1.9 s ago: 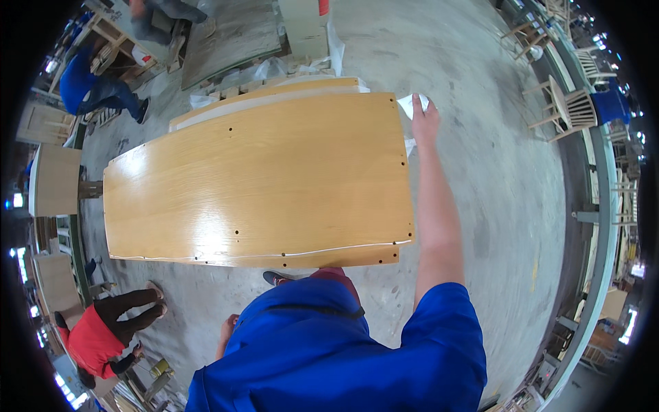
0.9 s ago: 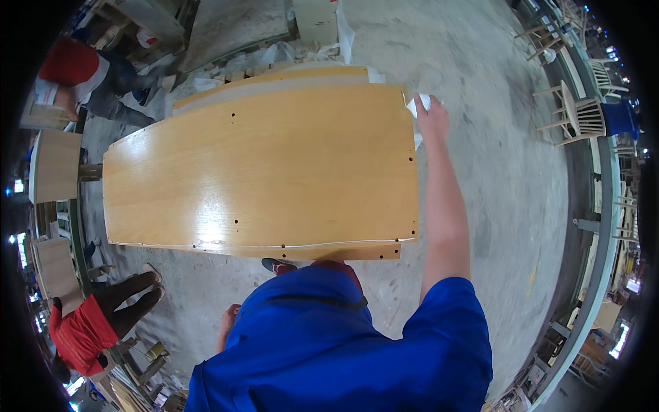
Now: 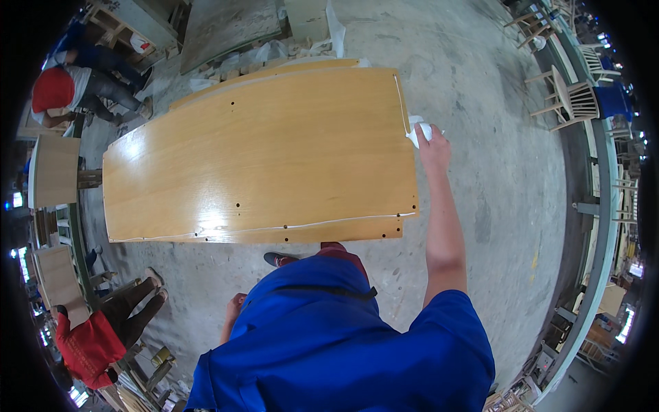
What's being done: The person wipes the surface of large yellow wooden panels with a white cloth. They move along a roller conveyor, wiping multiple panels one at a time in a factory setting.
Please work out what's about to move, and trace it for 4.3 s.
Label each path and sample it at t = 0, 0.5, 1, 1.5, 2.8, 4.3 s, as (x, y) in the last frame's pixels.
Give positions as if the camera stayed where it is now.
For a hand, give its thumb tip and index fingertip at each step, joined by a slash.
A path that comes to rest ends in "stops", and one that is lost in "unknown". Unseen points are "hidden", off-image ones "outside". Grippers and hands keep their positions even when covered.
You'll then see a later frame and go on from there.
white plastic glue bag: (420, 134) (427, 175) (428, 203) (386, 156) (255, 100) (262, 195)
left hand: (248, 295)/(247, 294) (249, 290)/(248, 288) (244, 282)/(243, 282) (249, 288)/(249, 290) (247, 318)/(251, 319) (263, 311)/(267, 313)
right hand: (415, 125)/(426, 128) (424, 165)/(434, 166) (426, 195)/(433, 198) (391, 141)/(379, 143) (244, 92)/(260, 89) (250, 194)/(262, 187)

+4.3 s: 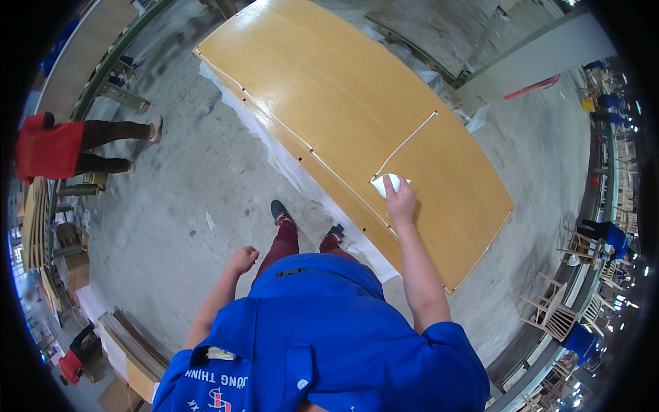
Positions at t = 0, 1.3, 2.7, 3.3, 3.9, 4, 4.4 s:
white plastic glue bag: (386, 185) (157, 209) (82, 242) (69, 257) (65, 260) (64, 261) (65, 266)
left hand: (260, 251)/(258, 254) (158, 217)/(162, 210) (152, 303)/(158, 303) (126, 302)/(132, 301) (116, 306)/(122, 306) (114, 307)/(119, 307) (104, 312)/(109, 312)
right hand: (384, 176)/(389, 179) (148, 196)/(148, 206) (80, 241)/(83, 248) (66, 256)/(69, 262) (63, 259)/(66, 264) stops

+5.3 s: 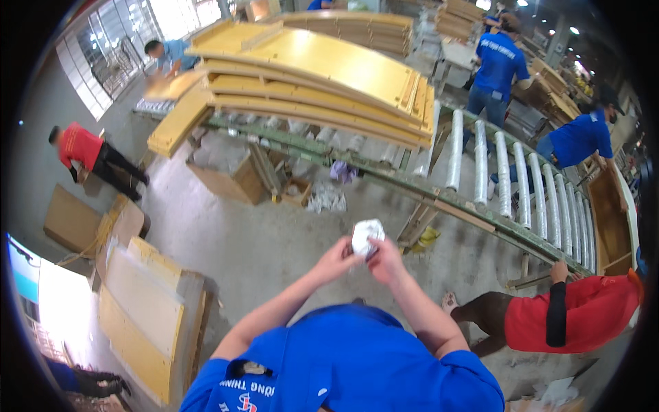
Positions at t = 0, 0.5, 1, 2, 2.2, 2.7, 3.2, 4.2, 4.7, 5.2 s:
white plastic glue bag: (367, 237) (339, 207) (251, 167) (283, 118) (279, 126) (237, 125) (228, 119) (275, 172) (338, 164) (400, 139)
left hand: (359, 256)/(358, 243) (333, 212)/(340, 205) (248, 172)/(250, 165) (215, 94)/(211, 88) (213, 82)/(206, 78) (223, 74)/(222, 73) (222, 80)/(219, 74) (235, 70)/(234, 63) (231, 66)/(230, 59) (236, 60)/(236, 57)
right hand: (368, 239)/(362, 228) (340, 205)/(330, 196) (254, 171)/(249, 172) (285, 112)/(279, 114) (278, 128)/(281, 124) (231, 131)/(242, 122) (221, 125)/(232, 115) (285, 172)/(281, 161) (340, 166)/(346, 161) (410, 138)/(401, 137)

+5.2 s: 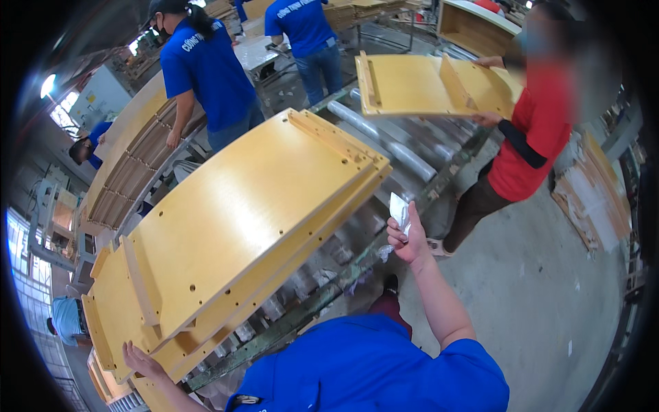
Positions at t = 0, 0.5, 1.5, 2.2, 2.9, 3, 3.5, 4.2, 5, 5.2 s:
white plastic glue bag: (399, 213) (349, 118) (302, 119) (338, 145) (360, 135) (347, 123) (301, 106) (296, 108) (328, 126) (328, 127)
left hand: (135, 344)/(128, 339) (278, 225)/(268, 209) (285, 224)/(272, 208) (281, 222)/(270, 205) (282, 220)/(271, 204) (283, 222)/(272, 205) (288, 221)/(274, 206) stops
right hand: (411, 202)/(394, 209) (347, 112)/(341, 113) (298, 119)/(303, 119) (335, 145)/(339, 143) (361, 139)/(353, 134) (350, 128)/(339, 119) (295, 101)/(299, 105) (290, 107)/(297, 107) (321, 126)/(327, 125) (322, 127)/(328, 126)

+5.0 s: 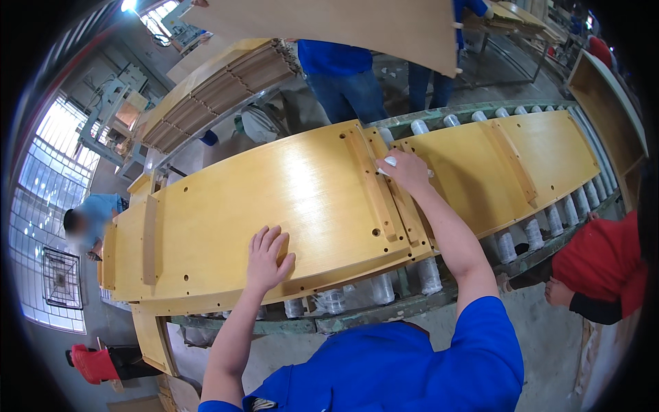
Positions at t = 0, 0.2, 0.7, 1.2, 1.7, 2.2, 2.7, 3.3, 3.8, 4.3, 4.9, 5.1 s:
white plastic glue bag: (388, 164) (388, 165) (396, 180) (418, 228) (424, 236) (229, 254) (162, 199) (157, 209) (158, 259) (159, 218) (160, 198) (161, 201)
right hand: (379, 162)/(389, 160) (379, 164)/(389, 162) (387, 180)/(397, 178) (406, 227)/(414, 224) (430, 230)/(418, 226) (229, 253)/(227, 254) (153, 199)/(164, 198) (154, 213)/(163, 207) (156, 263)/(165, 259) (153, 212)/(165, 216) (153, 197)/(167, 194) (153, 202)/(167, 199)

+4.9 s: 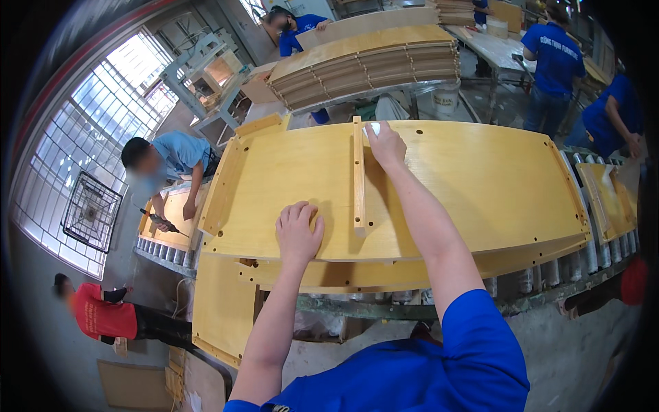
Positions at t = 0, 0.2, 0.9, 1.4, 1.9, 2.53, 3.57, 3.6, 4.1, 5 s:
white plastic glue bag: (372, 130) (375, 133) (377, 180) (380, 224) (389, 140) (376, 126) (388, 189) (387, 194) (396, 218) (365, 132)
right hand: (367, 124)/(379, 131) (368, 129)/(381, 135) (374, 177)/(387, 181) (376, 222)/(390, 223) (388, 131)/(391, 137) (368, 121)/(382, 127) (378, 184)/(393, 190) (379, 189)/(393, 194) (387, 215)/(398, 214) (368, 154)/(353, 118)

